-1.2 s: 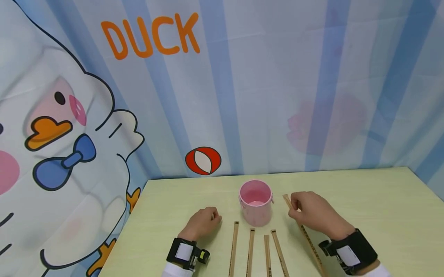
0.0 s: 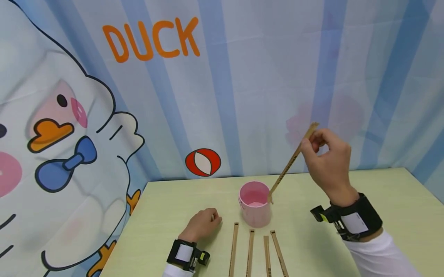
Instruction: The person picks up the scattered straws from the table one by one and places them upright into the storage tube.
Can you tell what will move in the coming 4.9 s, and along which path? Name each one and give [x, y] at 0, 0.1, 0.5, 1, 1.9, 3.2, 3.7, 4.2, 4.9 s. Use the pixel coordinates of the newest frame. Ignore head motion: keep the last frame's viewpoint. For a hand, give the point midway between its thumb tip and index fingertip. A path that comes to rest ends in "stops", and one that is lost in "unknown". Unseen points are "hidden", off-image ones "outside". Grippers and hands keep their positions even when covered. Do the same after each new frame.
flat tan paper-wrapped straw: [292, 160] [290, 155] [271, 165] [265, 178] [264, 185] stops
right hand: [300, 143] [299, 141] [279, 148] [271, 162] [267, 171] [287, 213] stops

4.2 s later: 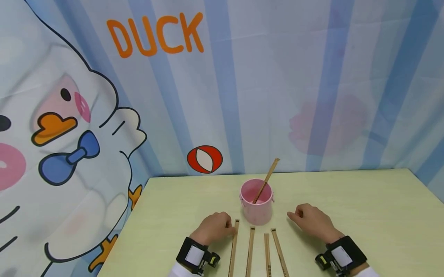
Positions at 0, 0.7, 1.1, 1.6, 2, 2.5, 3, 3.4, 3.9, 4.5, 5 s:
flat tan paper-wrapped straw: [234, 248] [233, 248] [230, 247] [228, 242] [225, 235] [221, 228] [216, 202] [208, 171] [224, 164] [237, 180] [241, 184]
left hand: [231, 225] [233, 229] [231, 228] [228, 218] [224, 209] [219, 196] [209, 178] [196, 157] [213, 151] [230, 165] [233, 173]

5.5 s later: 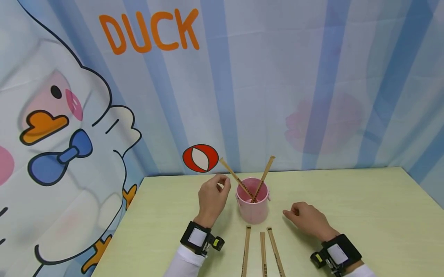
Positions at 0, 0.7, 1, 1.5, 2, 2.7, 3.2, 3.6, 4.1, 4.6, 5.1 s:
flat tan paper-wrapped straw: [276, 252] [276, 252] [276, 252] [276, 252] [276, 252] [278, 253] [280, 251] [284, 247] [295, 239] [300, 225] [299, 181]
left hand: [229, 177] [226, 209] [224, 213] stops
right hand: [284, 210] [284, 210] [284, 210] [280, 212] [274, 235] [273, 240] [274, 239] [278, 231] [287, 217] [292, 198] [299, 162]

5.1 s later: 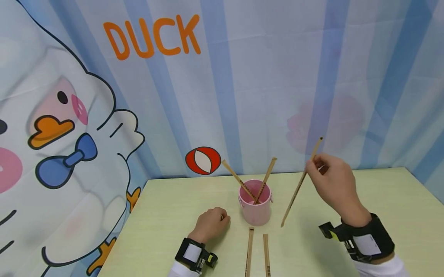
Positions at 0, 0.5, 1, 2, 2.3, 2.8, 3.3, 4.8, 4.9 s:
flat tan paper-wrapped straw: [301, 182] [291, 153] [275, 166] [266, 181] stops
left hand: [228, 214] [228, 215] [227, 214] [227, 215] [227, 214] [227, 214] [228, 214] [247, 234] [246, 234]
right hand: [301, 163] [297, 142] [278, 153] [263, 176] [264, 176] [270, 183] [288, 209] unknown

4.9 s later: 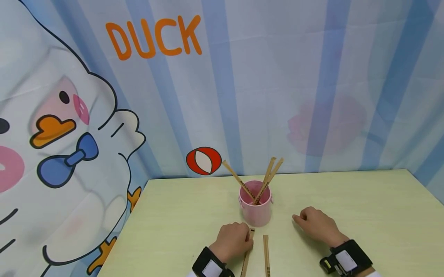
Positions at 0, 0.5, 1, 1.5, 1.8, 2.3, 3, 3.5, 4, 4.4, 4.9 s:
flat tan paper-wrapped straw: [248, 255] [242, 253] [225, 238] [216, 202] [210, 181] [219, 167] [237, 178] [244, 186] [242, 184] stops
left hand: [246, 235] [241, 229] [223, 207] [203, 175] [195, 161] [205, 150] [228, 163] [235, 173] [236, 174] [224, 177] [228, 201]

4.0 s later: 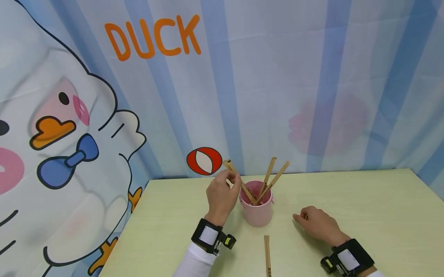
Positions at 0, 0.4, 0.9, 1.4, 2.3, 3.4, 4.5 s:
flat tan paper-wrapped straw: [268, 259] [268, 259] [268, 259] [268, 259] [268, 259] [275, 260] [279, 194]
left hand: [236, 174] [224, 177] [229, 201] [233, 213] stops
right hand: [293, 215] [293, 215] [292, 215] [292, 215] [270, 244] [271, 249] [280, 172]

